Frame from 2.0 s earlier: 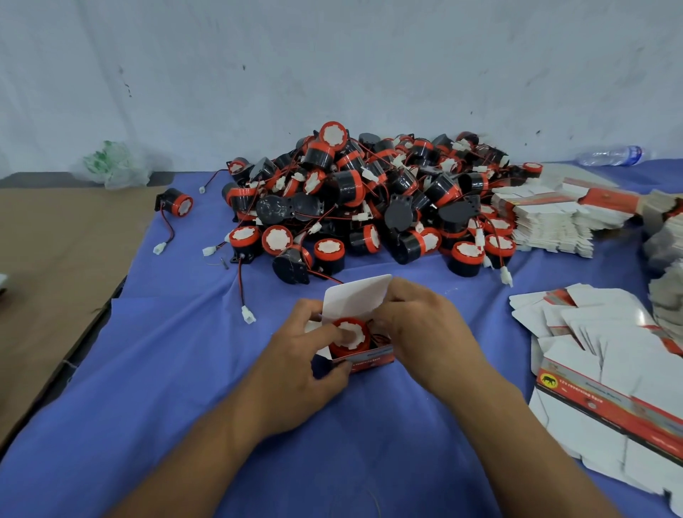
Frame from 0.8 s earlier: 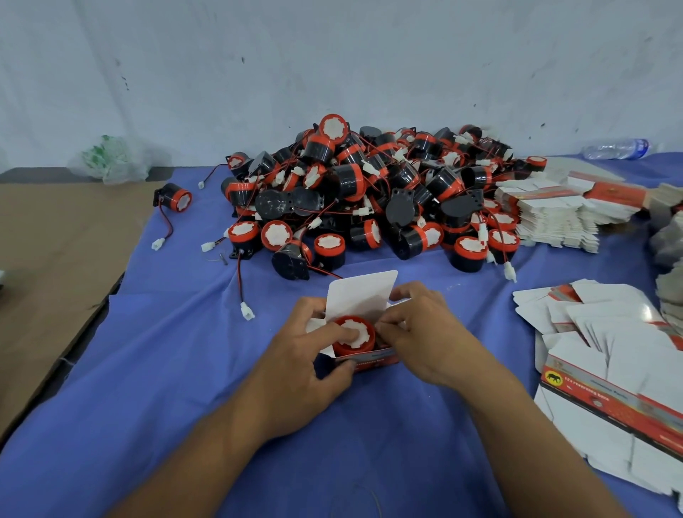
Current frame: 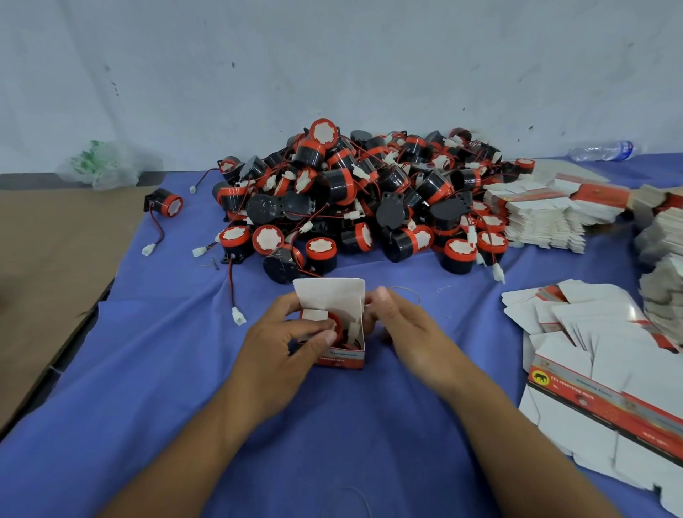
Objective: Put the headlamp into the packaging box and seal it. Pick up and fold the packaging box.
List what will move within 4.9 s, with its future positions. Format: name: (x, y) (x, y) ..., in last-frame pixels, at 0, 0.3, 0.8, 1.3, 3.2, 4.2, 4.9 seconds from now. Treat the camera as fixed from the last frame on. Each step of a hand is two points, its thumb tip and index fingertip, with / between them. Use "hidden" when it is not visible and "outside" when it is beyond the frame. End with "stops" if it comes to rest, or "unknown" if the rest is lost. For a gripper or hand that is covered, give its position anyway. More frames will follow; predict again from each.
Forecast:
red and white packaging box (second): (606, 412) (606, 412) (606, 412) (606, 412) (606, 412) (517, 340) (308, 322)
left hand: (329, 330)/(336, 320) (338, 345)/(336, 319) (337, 353)/(336, 306) (323, 340)/(329, 306) (325, 343)/(330, 343) (326, 337)/(332, 342) (289, 289)/(319, 285)
right hand: (365, 294)/(357, 325) (350, 326)/(354, 296) (339, 343)/(335, 315) (344, 337)/(329, 311) (557, 326)/(573, 292) (505, 273)/(512, 287) (332, 346)/(327, 282)

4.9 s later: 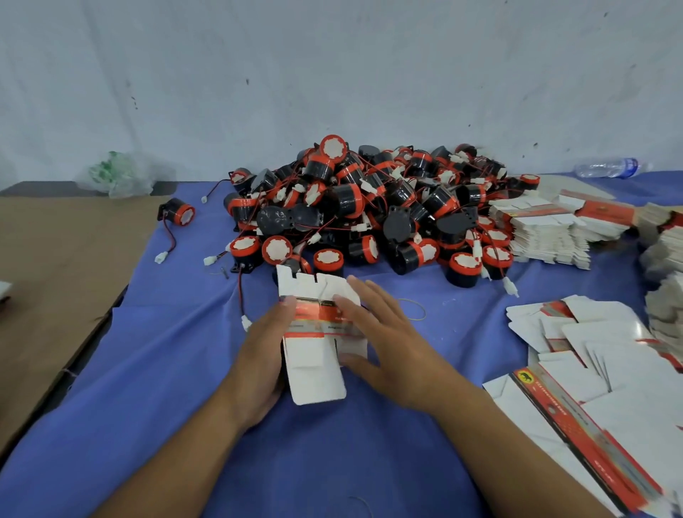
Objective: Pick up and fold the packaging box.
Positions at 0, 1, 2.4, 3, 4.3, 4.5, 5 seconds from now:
red and white packaging box (second): (317, 331) (331, 339) (327, 325) (332, 339) (335, 353) (375, 343) (331, 331)
left hand: (299, 299)/(328, 296) (343, 344)/(331, 291) (347, 316)/(351, 301) (313, 317)/(351, 327) (317, 328)/(338, 311) (382, 363)/(374, 309) (313, 311)/(329, 304)
right hand: (339, 355)/(335, 293) (327, 335)/(337, 334) (367, 302)/(371, 325) (342, 355)/(338, 298) (355, 336)/(346, 316) (388, 307)/(377, 298) (349, 337)/(336, 303)

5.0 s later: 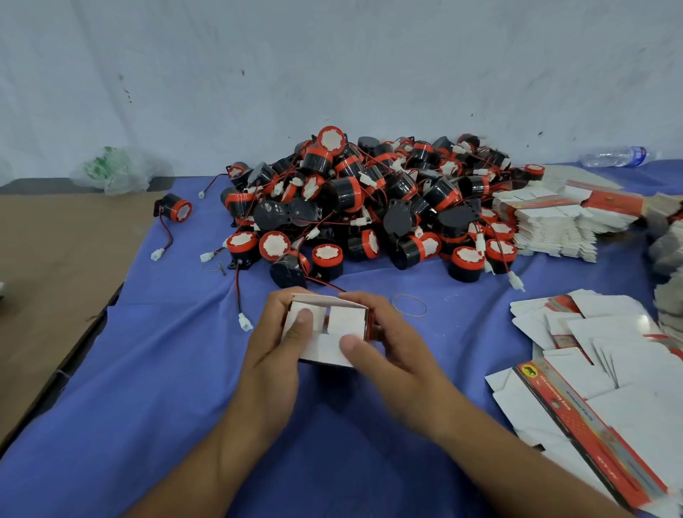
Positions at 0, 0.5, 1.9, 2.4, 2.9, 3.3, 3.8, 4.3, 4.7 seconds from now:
red and white packaging box (second): (327, 331) (341, 317) (354, 327) (357, 327) (332, 309) (341, 321) (356, 326) (355, 328) (354, 353)
left hand: (309, 310)/(325, 302) (368, 353)/(331, 287) (375, 352)/(336, 283) (378, 362)/(338, 286) (365, 347)/(303, 276) (326, 319)/(316, 296) (346, 338)/(337, 294) (339, 338)/(344, 297) (341, 359)/(354, 319)
right hand: (345, 336)/(332, 301) (366, 306)/(365, 316) (363, 318)/(355, 267) (363, 323)/(353, 289) (352, 318)/(370, 301) (367, 312)/(376, 303) (374, 308)/(380, 316) (371, 308)/(378, 309) (368, 372)/(353, 313)

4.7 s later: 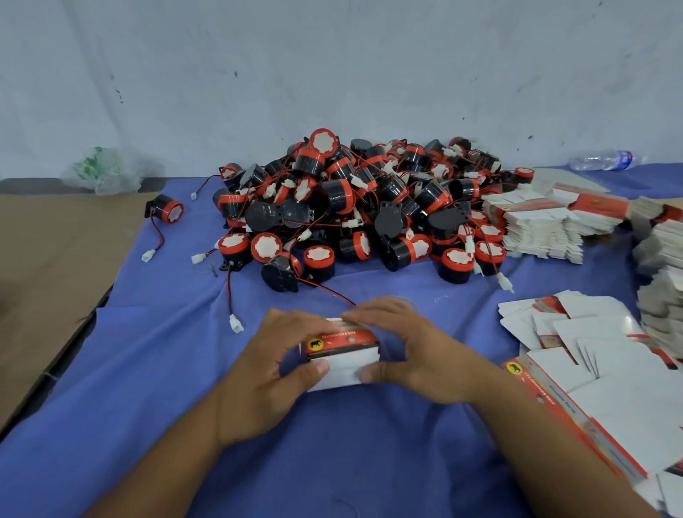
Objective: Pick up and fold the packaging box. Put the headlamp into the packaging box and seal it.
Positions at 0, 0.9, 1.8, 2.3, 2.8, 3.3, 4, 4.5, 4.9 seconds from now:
red and white packaging box (second): (339, 354) (340, 331) (312, 348) (312, 348) (312, 348) (321, 356) (324, 365) (336, 359) (334, 360)
red and black headlamp (second): (282, 272) (282, 272) (217, 240) (320, 318) (316, 308) (320, 342) (323, 356) stops
left hand: (329, 360)/(343, 320) (301, 328)/(299, 291) (248, 255)/(214, 218) (341, 351)/(326, 271) (302, 323)/(292, 267) (310, 359)/(306, 320) (334, 379)/(324, 331) (341, 378)/(338, 347) (334, 380)/(335, 350)
right hand: (357, 372)/(342, 314) (346, 354)/(377, 349) (366, 300)/(368, 272) (342, 331)/(333, 290) (370, 298)/(358, 298) (352, 328)/(343, 333) (353, 346)/(352, 352) (346, 335)/(351, 338) (365, 314)/(352, 309)

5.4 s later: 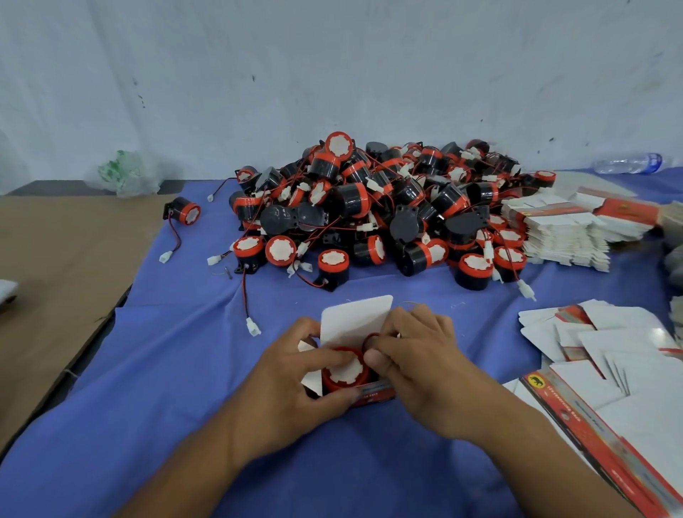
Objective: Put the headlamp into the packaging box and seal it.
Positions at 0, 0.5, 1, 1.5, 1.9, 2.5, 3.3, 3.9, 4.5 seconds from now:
red and white packaging box (second): (354, 372) (361, 371) (358, 339) (350, 329) (339, 330) (340, 334) (337, 339) (342, 342) (342, 357)
red and black headlamp (second): (345, 370) (358, 370) (356, 341) (346, 334) (343, 330) hidden hidden hidden hidden
left hand: (355, 393)/(358, 355) (364, 395)/(370, 358) (346, 364)/(323, 309) (360, 360)/(325, 312) (335, 337)/(333, 318) (338, 342)/(344, 322) (333, 349)/(310, 293) (338, 360)/(343, 318) (331, 347)/(345, 324)
right hand: (366, 346)/(371, 365) (375, 354)/(394, 326) (384, 324)/(403, 312) (377, 323)/(364, 318) (362, 327)/(351, 303) (352, 331)/(357, 314) (358, 333)/(355, 306) (356, 352)/(351, 320) (355, 348)/(346, 326)

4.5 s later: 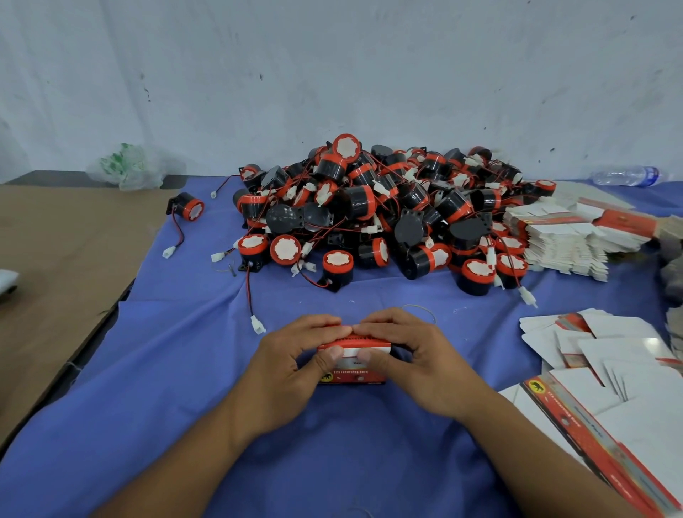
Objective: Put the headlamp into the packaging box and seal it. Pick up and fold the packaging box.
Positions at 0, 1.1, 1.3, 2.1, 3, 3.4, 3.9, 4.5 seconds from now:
red and white packaging box (third): (603, 446) (603, 446) (603, 446) (603, 446) (603, 446) (603, 446) (621, 432) (322, 304)
left hand: (338, 347)/(352, 325) (343, 367)/(351, 336) (346, 371)/(350, 335) (359, 378)/(352, 320) unknown
right hand: (362, 350)/(352, 328) (363, 349)/(343, 332) (361, 352)/(348, 328) (370, 329)/(358, 321) unknown

